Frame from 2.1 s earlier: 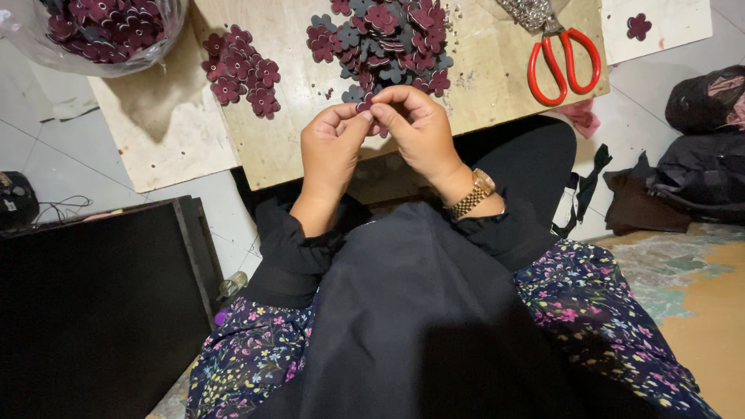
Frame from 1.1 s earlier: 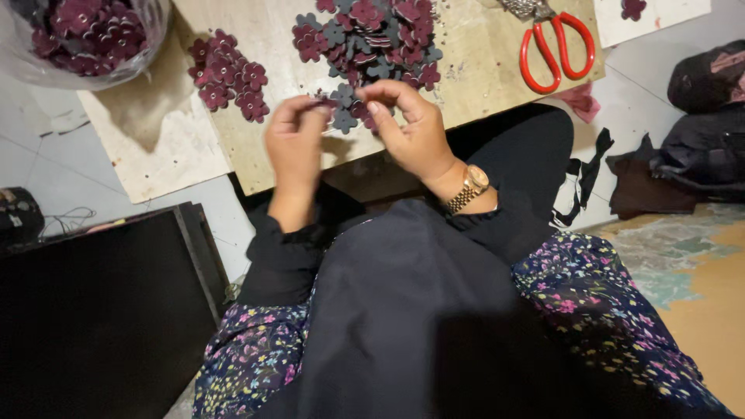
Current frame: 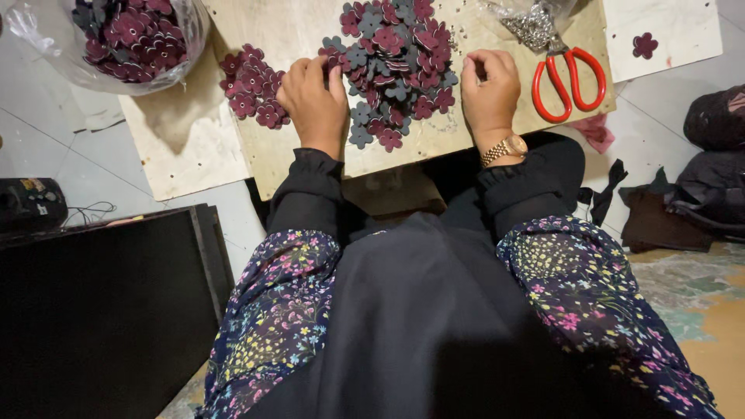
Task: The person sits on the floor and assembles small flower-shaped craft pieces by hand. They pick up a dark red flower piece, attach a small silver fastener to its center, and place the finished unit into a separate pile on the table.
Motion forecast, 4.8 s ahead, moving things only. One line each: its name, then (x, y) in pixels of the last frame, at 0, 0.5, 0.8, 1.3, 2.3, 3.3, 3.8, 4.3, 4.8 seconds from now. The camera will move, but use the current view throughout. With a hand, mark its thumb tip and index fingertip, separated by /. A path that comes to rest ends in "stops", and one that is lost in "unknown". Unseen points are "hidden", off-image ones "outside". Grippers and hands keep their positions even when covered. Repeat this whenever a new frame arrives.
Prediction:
dark red flower piece: (327, 62) (320, 84) (359, 93) (376, 96) (389, 109) (242, 109) hidden hidden hidden
dark red flower piece with gray back: hidden hidden (317, 91) (317, 91) (317, 91) (317, 91) (318, 93) (317, 94) (342, 119)
left hand: (336, 72)/(322, 58) (330, 84)/(324, 78) (355, 97)/(350, 86) (375, 109)/(374, 93) (382, 124)/(382, 113) (263, 124)/(243, 108) (333, 104)/(320, 82) (317, 102)/(314, 87) (338, 121)/(343, 112)
right hand: (468, 62)/(472, 59) (451, 83)/(451, 77) (391, 107)/(387, 98) (393, 108)/(388, 97) (396, 117)/(401, 97) (461, 58)/(467, 52) (473, 69)/(475, 65) (468, 82)/(473, 78) (366, 130)/(371, 122)

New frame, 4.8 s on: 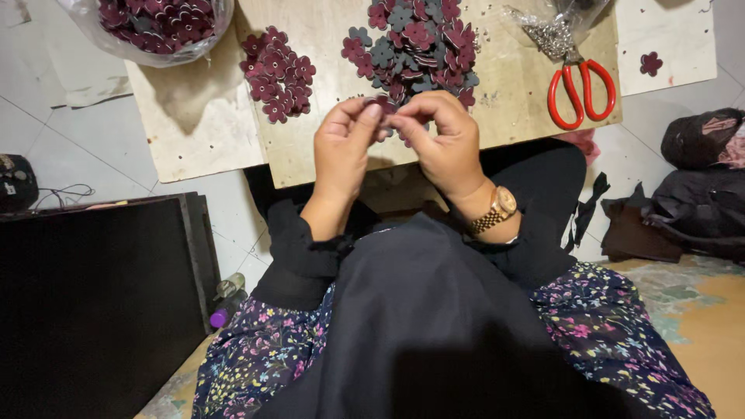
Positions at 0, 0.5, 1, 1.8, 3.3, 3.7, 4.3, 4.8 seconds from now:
dark red flower piece with gray back: (380, 108) (406, 114) (414, 118) (289, 119) stops
dark red flower piece: hidden hidden hidden hidden (387, 95) (397, 103) (410, 110) (405, 116)
left hand: (371, 111)/(374, 103) (389, 120)/(399, 115) (401, 127)/(410, 120) (286, 122)/(281, 110) (376, 97)/(377, 92) (393, 109)/(397, 103) (402, 119)/(409, 110) (397, 122)/(402, 117)
right hand: (402, 121)/(408, 114) (417, 123)/(420, 118) (422, 128)/(435, 115) (491, 69)/(495, 57) (431, 101)/(432, 94) (413, 111)/(411, 102) (416, 116)/(426, 99) (414, 123)/(418, 108)

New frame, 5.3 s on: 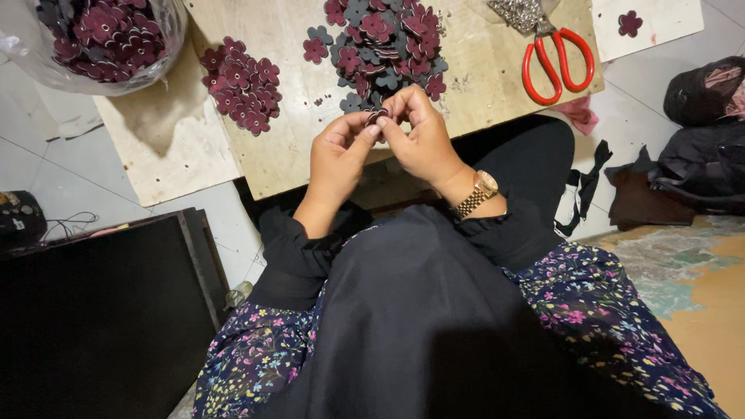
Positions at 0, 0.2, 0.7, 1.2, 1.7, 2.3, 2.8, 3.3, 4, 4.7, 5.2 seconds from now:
dark red flower piece: (377, 116) (367, 116) (364, 126) (365, 118) (268, 111) hidden hidden hidden hidden hidden hidden
dark red flower piece: (315, 50) (315, 50) (315, 50) (315, 50) (315, 50) (315, 50) (319, 52) (338, 67) (387, 99) (358, 129) (250, 109)
left hand: (372, 127)/(375, 118) (367, 126)/(368, 115) (364, 128)/(364, 121) (362, 126)/(365, 117) (268, 124)/(267, 109) (291, 105)/(276, 81) (322, 62)/(308, 42) (333, 77)/(331, 66) (381, 112)/(388, 103) (351, 131)/(352, 126) (259, 123)/(249, 111)
right hand: (380, 120)/(393, 112) (385, 116)/(391, 105) (375, 130)/(391, 117) (380, 122)/(393, 108) (447, 51)/(452, 37) (453, 16)/(457, 11) (470, 47)/(475, 39) (418, 82)/(417, 76) (398, 109)/(405, 93) (378, 139)/(373, 128) (460, 62)/(464, 50)

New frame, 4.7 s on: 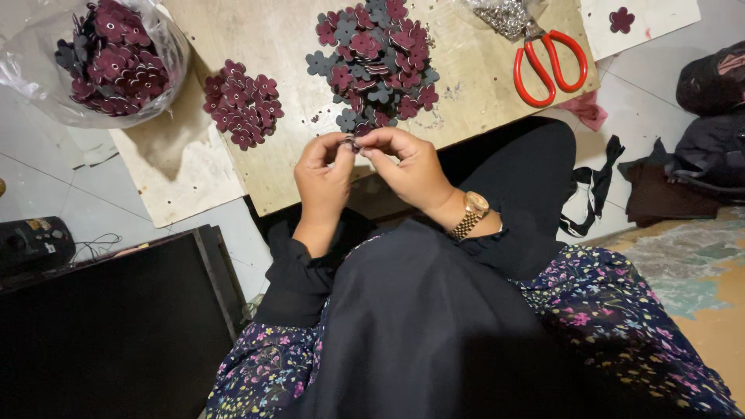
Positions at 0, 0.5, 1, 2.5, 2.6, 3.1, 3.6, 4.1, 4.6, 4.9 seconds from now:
dark red flower piece: (350, 142) (250, 130) (255, 131) hidden hidden hidden hidden hidden hidden hidden
dark red flower piece: hidden hidden hidden (327, 101) (318, 95) (329, 98) (327, 95) (345, 100) (374, 117) (382, 117)
left hand: (346, 144)/(346, 139) (259, 142)/(249, 131) (340, 126)/(333, 111) (327, 110)/(315, 100) (322, 109)/(304, 90) (322, 106)/(321, 95) (322, 104)/(319, 96) (344, 112)/(343, 105) (372, 126)/(380, 121) (378, 129)/(382, 120)
right hand: (371, 151)/(364, 140) (449, 70)/(452, 58) (436, 44)/(441, 43) (449, 38)/(447, 31) (447, 34)/(447, 27) (453, 27)/(452, 16) (457, 32)/(457, 24) (405, 103)/(405, 94) (389, 124)/(389, 114) (394, 123)/(397, 111)

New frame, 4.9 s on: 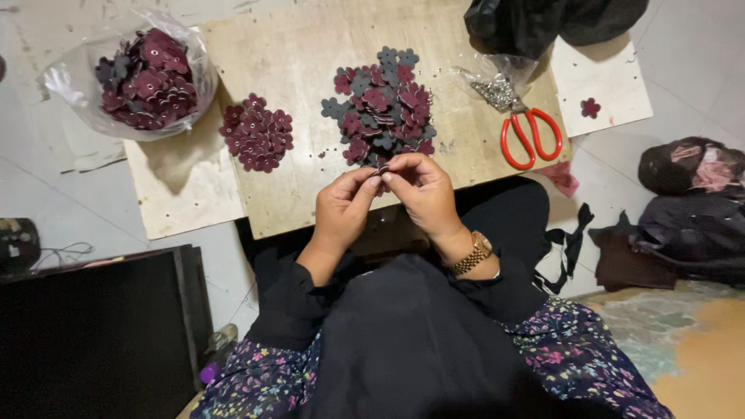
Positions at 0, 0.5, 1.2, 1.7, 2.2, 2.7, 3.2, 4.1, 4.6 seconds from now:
dark red flower piece: (381, 171) (324, 157) (273, 158) stops
dark red flower piece: hidden hidden (356, 145) (356, 142) (343, 148) (338, 146) (360, 148) (374, 159) (372, 158)
left hand: (375, 180)/(380, 173) (320, 165)/(320, 160) (343, 159)/(338, 144) (348, 146)/(343, 141) (341, 158)/(335, 143) (338, 150)/(328, 141) (356, 156)/(359, 150) (366, 164)/(372, 159) (366, 164)/(371, 159)
right hand: (390, 177)/(393, 168) (419, 144)/(417, 137) (438, 115)/(439, 111) (451, 111)/(455, 110) (397, 139)/(400, 134) (387, 152)/(389, 146) (377, 161)/(374, 155) (383, 167)/(388, 147) (383, 167)/(387, 156)

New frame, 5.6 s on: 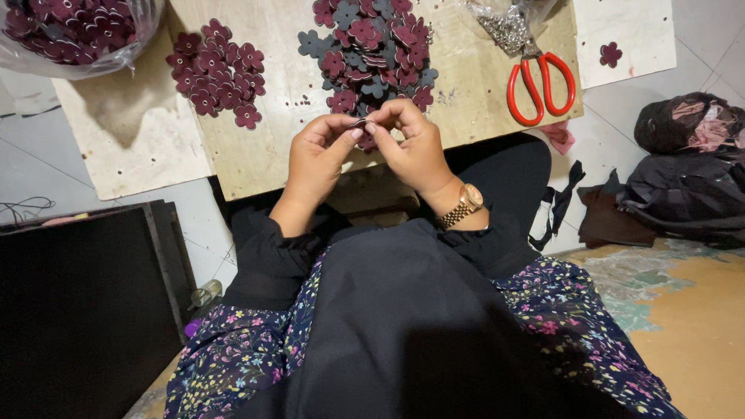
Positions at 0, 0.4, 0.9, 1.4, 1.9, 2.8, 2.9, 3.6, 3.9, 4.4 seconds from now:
dark red flower piece: (361, 122) (358, 124) (355, 123) (356, 117) (318, 114) (312, 108) (312, 107) (270, 99) (225, 93) hidden
left hand: (356, 133)/(357, 124) (356, 133)/(357, 123) (353, 130)/(353, 120) (353, 130)/(350, 119) (317, 120)/(319, 111) (309, 115)/(310, 105) (309, 115)/(310, 105) (278, 108)/(279, 94) (236, 91)/(215, 72) (324, 81)/(318, 83)
right hand: (372, 129)/(379, 119) (370, 128)/(379, 114) (367, 131)/(380, 121) (371, 126)/(385, 113) (406, 93)/(411, 82) (420, 33)/(421, 16) (419, 32)/(425, 25) (448, 61)/(450, 50) (460, 66)/(461, 51) (453, 62)/(456, 56)

